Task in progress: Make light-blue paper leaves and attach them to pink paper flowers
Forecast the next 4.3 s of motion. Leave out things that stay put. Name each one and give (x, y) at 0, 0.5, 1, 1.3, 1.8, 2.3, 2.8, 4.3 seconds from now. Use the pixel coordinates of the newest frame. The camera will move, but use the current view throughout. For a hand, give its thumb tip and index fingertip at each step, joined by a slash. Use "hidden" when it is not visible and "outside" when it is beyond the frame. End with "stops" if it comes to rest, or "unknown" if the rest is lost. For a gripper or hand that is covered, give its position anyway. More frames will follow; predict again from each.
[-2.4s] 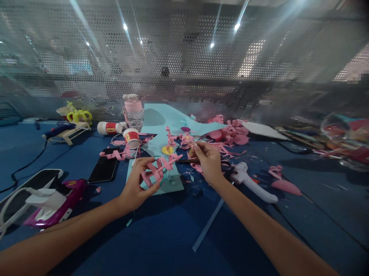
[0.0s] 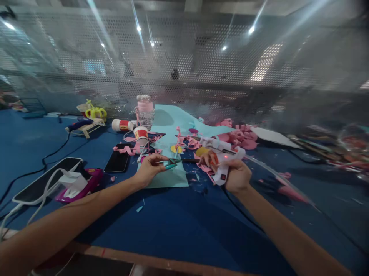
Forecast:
white hot glue gun: hidden (221, 158) (218, 160) (217, 159) (211, 161) (205, 173) (202, 176) (255, 181)
left hand: (169, 168)/(166, 160) (169, 164)/(172, 157) (168, 159)/(174, 157) (170, 164)/(170, 156) (172, 173)/(163, 164) (173, 180)/(163, 167) stops

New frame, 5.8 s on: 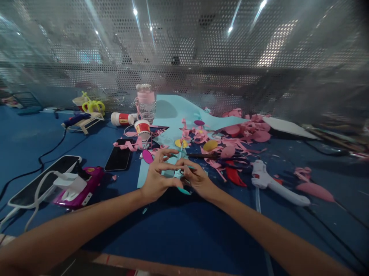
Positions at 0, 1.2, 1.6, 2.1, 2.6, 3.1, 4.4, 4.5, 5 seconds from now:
pink paper flower with round base: (154, 153) (154, 153) (160, 151) (166, 162) (160, 174) (181, 166) (186, 169) stops
small light-blue paper leaf: (178, 173) (191, 161) (198, 154) (205, 158) (206, 159) (208, 158) (203, 162) (202, 163) (198, 166)
left hand: (184, 187)/(185, 169) (153, 150)/(156, 135) (162, 158)/(159, 143) (177, 173)/(169, 163) (167, 169)/(165, 157) (181, 158)/(173, 160) (178, 171)/(188, 161) (178, 172)/(189, 162) (177, 172)/(190, 163)
right hand: (181, 168)/(179, 172) (195, 155)/(191, 165) (201, 149)/(199, 159) (210, 151)/(206, 162) (211, 152)/(205, 163) (215, 153)/(209, 164) (209, 157)/(204, 166) (207, 159)/(202, 169) (204, 161)/(199, 171)

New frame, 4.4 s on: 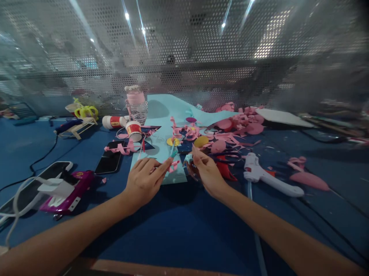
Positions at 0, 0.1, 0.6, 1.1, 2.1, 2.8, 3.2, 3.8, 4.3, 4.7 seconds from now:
pink paper flower with round base: (172, 166) (174, 167) (174, 168) (174, 168) (173, 168) (159, 173) (166, 187) (168, 189) stops
small light-blue paper leaf: (189, 158) (187, 159) (183, 161) (183, 162) (181, 162) (166, 145) (176, 154) hidden hidden hidden
left hand: (164, 169)/(173, 157) (165, 170)/(174, 159) (164, 170)/(175, 160) (164, 170)/(175, 159) (165, 170)/(176, 160) (162, 160)/(164, 160) (174, 171)/(177, 168) (177, 178)/(181, 171) (177, 178)/(180, 176) (177, 178)/(180, 178)
right hand: (193, 152)/(191, 162) (190, 154)/(189, 164) (187, 156)/(185, 168) (184, 156)/(184, 165) (183, 157)/(184, 167) (198, 155)/(194, 160) (187, 162)/(188, 148) (183, 164)/(178, 155) (184, 165)/(176, 153) (185, 165)/(176, 153)

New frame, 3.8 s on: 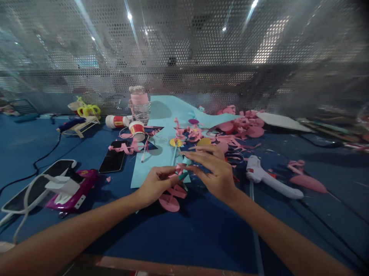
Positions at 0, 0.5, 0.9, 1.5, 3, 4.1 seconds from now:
left hand: (183, 178)/(186, 172) (182, 178)/(185, 177) (182, 178)/(185, 178) (183, 178)/(186, 174) (179, 171)/(179, 167) (184, 179)/(186, 177)
right hand: (188, 165)/(184, 156) (190, 166)/(183, 154) (190, 166)/(183, 153) (190, 165)/(183, 153) (185, 165)/(189, 141) (189, 164)/(182, 155)

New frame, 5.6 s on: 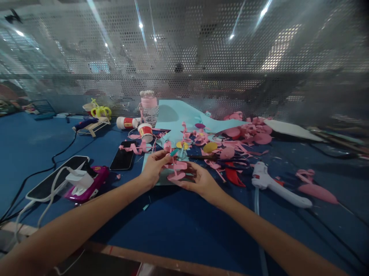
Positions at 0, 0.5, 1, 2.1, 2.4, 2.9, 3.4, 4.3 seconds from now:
pink paper flower with round base: (175, 165) (177, 164) (174, 166) (179, 162) (178, 167) (180, 168) (180, 169) (204, 144)
left hand: (174, 155)/(171, 154) (155, 138)/(163, 135) (163, 144)/(164, 136) (161, 142)/(161, 130) (163, 147)/(162, 134) (163, 148)/(163, 136) (165, 149)/(163, 134) (184, 141)/(186, 138)
right hand: (179, 182)/(178, 162) (180, 177)/(178, 166) (176, 183)/(175, 169) (181, 176)/(178, 168) (177, 182)/(179, 167) (179, 180)/(180, 166) (180, 180)/(178, 169) (202, 156)/(200, 152)

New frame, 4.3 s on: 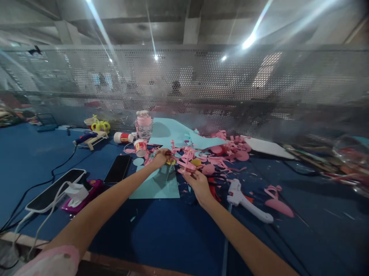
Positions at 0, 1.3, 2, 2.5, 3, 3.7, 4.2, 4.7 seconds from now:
pink paper flower with round base: (187, 161) (186, 161) (187, 160) (186, 158) (186, 158) (186, 159) (184, 159) (180, 165)
pink paper flower with yellow base: (172, 156) (168, 158) (165, 156) (162, 154) stops
pink paper flower with long stem: (150, 156) (150, 156) (150, 156) (146, 152) (142, 149) (142, 128) (152, 146) hidden
left hand: (172, 156)/(174, 154) (169, 171)/(161, 149) unknown
right hand: (184, 172)/(183, 168) (185, 171)/(188, 167) (186, 171)/(191, 168) (187, 170)/(191, 167) (187, 169)/(191, 166) (184, 172)/(189, 166) (184, 171)/(188, 166) (180, 176)/(184, 167)

